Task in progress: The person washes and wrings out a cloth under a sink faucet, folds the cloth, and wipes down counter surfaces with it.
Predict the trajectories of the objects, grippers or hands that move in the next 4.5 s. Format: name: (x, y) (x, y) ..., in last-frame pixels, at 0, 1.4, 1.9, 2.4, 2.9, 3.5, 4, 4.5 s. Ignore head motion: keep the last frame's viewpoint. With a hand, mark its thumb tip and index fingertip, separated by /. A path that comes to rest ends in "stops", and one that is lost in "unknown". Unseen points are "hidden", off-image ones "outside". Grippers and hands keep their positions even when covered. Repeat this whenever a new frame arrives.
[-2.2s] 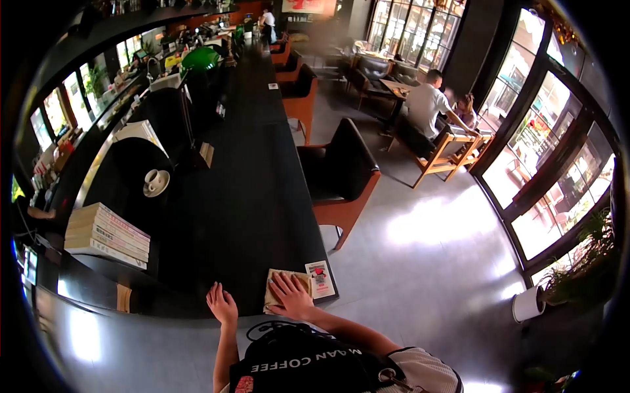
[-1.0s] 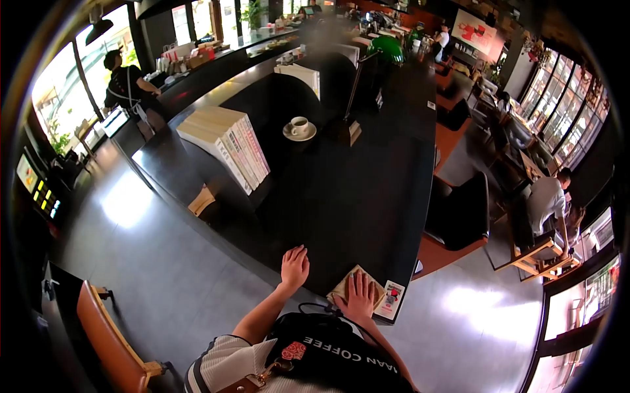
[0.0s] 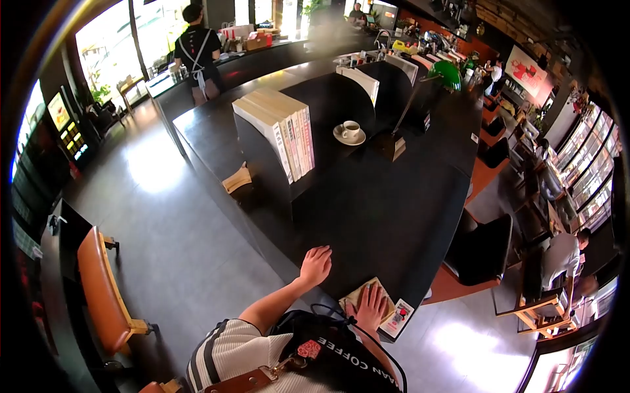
folded tan cloth: (368, 302) (367, 301) (367, 302) (367, 300) (361, 294) stops
left hand: (329, 259)/(331, 251) (329, 259)/(331, 251) (329, 259)/(331, 251) (329, 260)/(331, 251) (331, 259)/(332, 251) (329, 259)/(330, 250) (330, 262)/(332, 254) (305, 248)/(307, 245)
right hand: (348, 302)/(369, 287) (348, 302)/(369, 287) (346, 305)/(369, 287) (342, 313)/(365, 286) (340, 311)/(349, 283) (338, 308)/(349, 281) stops

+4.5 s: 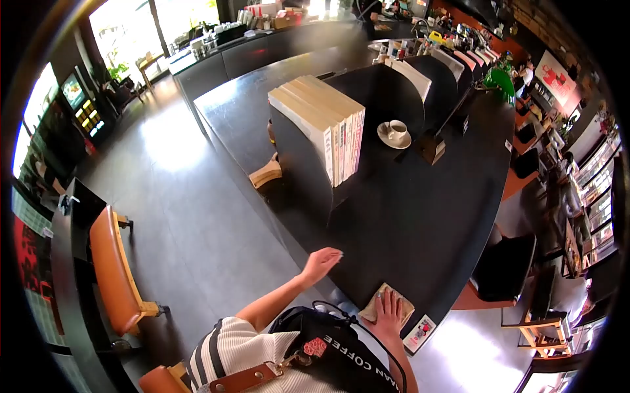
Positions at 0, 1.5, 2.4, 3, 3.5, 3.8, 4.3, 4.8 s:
folded tan cloth: (388, 309) (413, 270) (436, 275) (390, 187) (415, 209) (407, 187) (403, 192) (434, 229)
left hand: (338, 258)/(340, 255) (274, 316)/(275, 318) (348, 257)/(348, 243) stops
right hand: (363, 319)/(379, 296) (394, 265)/(408, 249) (427, 263)/(442, 258) (377, 187)/(383, 176) (403, 205)/(412, 194) (395, 176)/(408, 170) (387, 196)/(393, 181) (422, 221)/(432, 211)

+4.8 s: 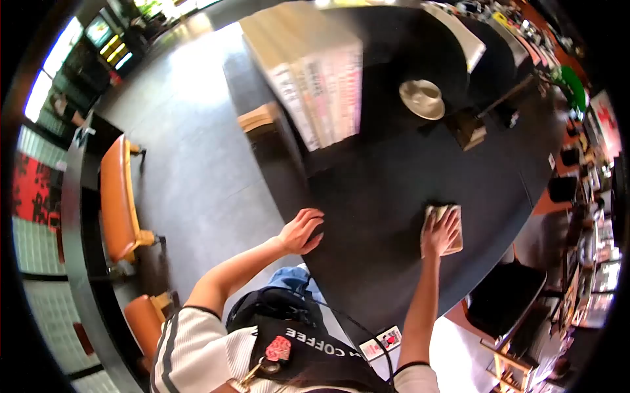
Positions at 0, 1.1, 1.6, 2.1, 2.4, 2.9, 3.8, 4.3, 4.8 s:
folded tan cloth: (442, 230) (266, 149) (357, 304) (397, 321) (442, 305) (378, 294) (403, 326) (338, 282) (324, 268)
left hand: (320, 234)/(323, 222) (205, 164)/(206, 162) (244, 167)/(246, 162) (326, 250)/(337, 236) (335, 255)/(342, 242) (334, 256)/(336, 243) (332, 255)/(333, 245) (281, 248)/(280, 243) unknown
right hand: (431, 216)/(447, 208) (250, 159)/(260, 135) (346, 287)/(376, 290) (387, 304)/(412, 306) (440, 288)/(457, 288) (360, 287)/(379, 274) (415, 333)/(414, 312) (308, 282)/(335, 259) (300, 269)/(324, 245)

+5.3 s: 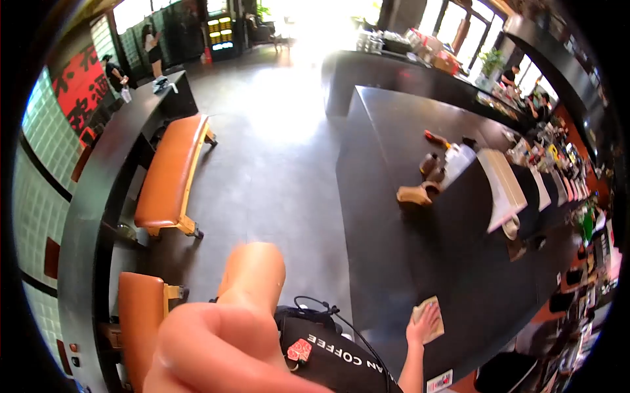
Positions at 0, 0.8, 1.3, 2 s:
folded tan cloth: (428, 320) (313, 157) (279, 103) (321, 64)
left hand: outside (261, 91)/(265, 78) (281, 71)/(283, 64) (266, 46)/(265, 48)
right hand: (413, 317)/(432, 304) (323, 151)/(312, 150) (282, 99)/(279, 101) (324, 62)/(325, 64)

